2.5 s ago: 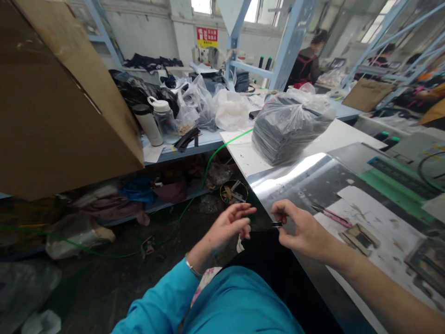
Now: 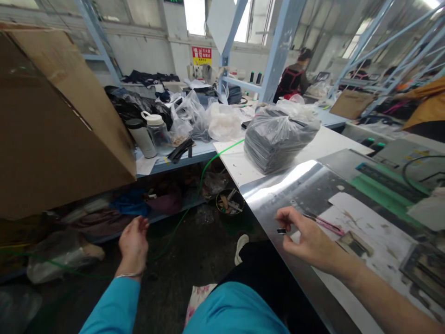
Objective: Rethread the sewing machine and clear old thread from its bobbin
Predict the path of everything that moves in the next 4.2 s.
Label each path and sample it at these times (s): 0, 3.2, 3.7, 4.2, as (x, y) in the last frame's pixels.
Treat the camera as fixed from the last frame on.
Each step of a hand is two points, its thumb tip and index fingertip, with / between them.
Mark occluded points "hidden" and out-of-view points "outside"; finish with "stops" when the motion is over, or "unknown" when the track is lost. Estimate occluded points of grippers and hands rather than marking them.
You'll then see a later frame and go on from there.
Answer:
small metal bobbin: (282, 231) (286, 229) (270, 232) (289, 230)
left hand: (152, 207)/(157, 212) (144, 208)/(148, 208) (264, 238)/(268, 249) (135, 214)/(132, 216)
right hand: (290, 236)/(279, 224) (293, 234)/(282, 221) (279, 234)/(268, 223) (292, 230)/(285, 220)

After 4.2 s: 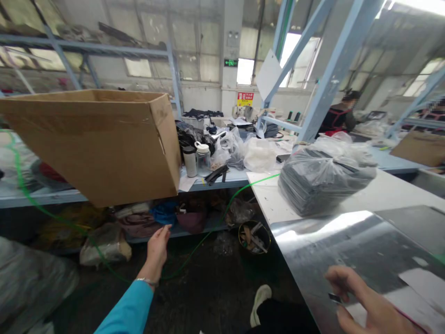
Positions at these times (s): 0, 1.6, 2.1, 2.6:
small metal bobbin: (335, 298) (374, 296) (312, 278) (341, 290)
right hand: (340, 299)/(328, 281) (375, 314)/(360, 279) (326, 291)/(313, 265) (354, 303)/(338, 278)

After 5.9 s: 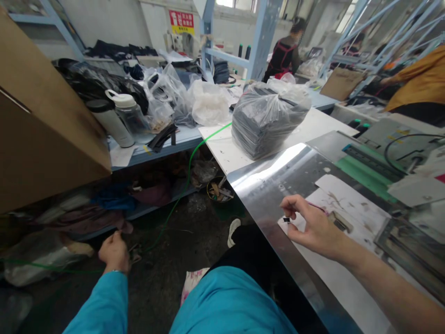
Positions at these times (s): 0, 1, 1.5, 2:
small metal bobbin: (286, 219) (281, 217) (276, 216) (280, 218)
right hand: (292, 224)/(285, 210) (286, 221)/(278, 208) (282, 219)/(274, 206) (288, 222)/(278, 208)

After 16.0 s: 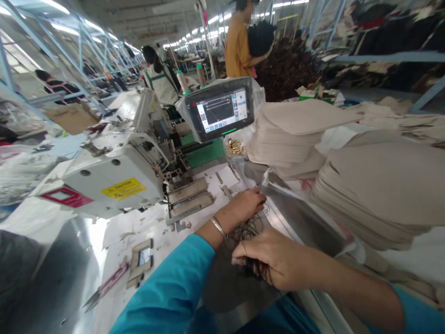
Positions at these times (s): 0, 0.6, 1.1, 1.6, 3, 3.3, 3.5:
small metal bobbin: hidden (228, 195) (189, 209) (179, 216) (183, 223) (168, 241) (175, 237)
tangle of dark thread: (253, 260) (358, 191) (279, 183) (210, 230) (210, 225) (208, 226) (214, 220)
left hand: (264, 207)/(267, 205) (235, 201)/(233, 192) (195, 216)/(195, 202) (182, 223)/(183, 214) (179, 229)/(187, 214) (172, 227)/(178, 223) (176, 223)/(177, 220)
right hand: (250, 268)/(236, 270) (370, 162)/(356, 172) (272, 177)/(271, 172) (194, 220)/(199, 218) (189, 211)/(199, 209) (192, 203)/(200, 206) (203, 194)/(208, 193)

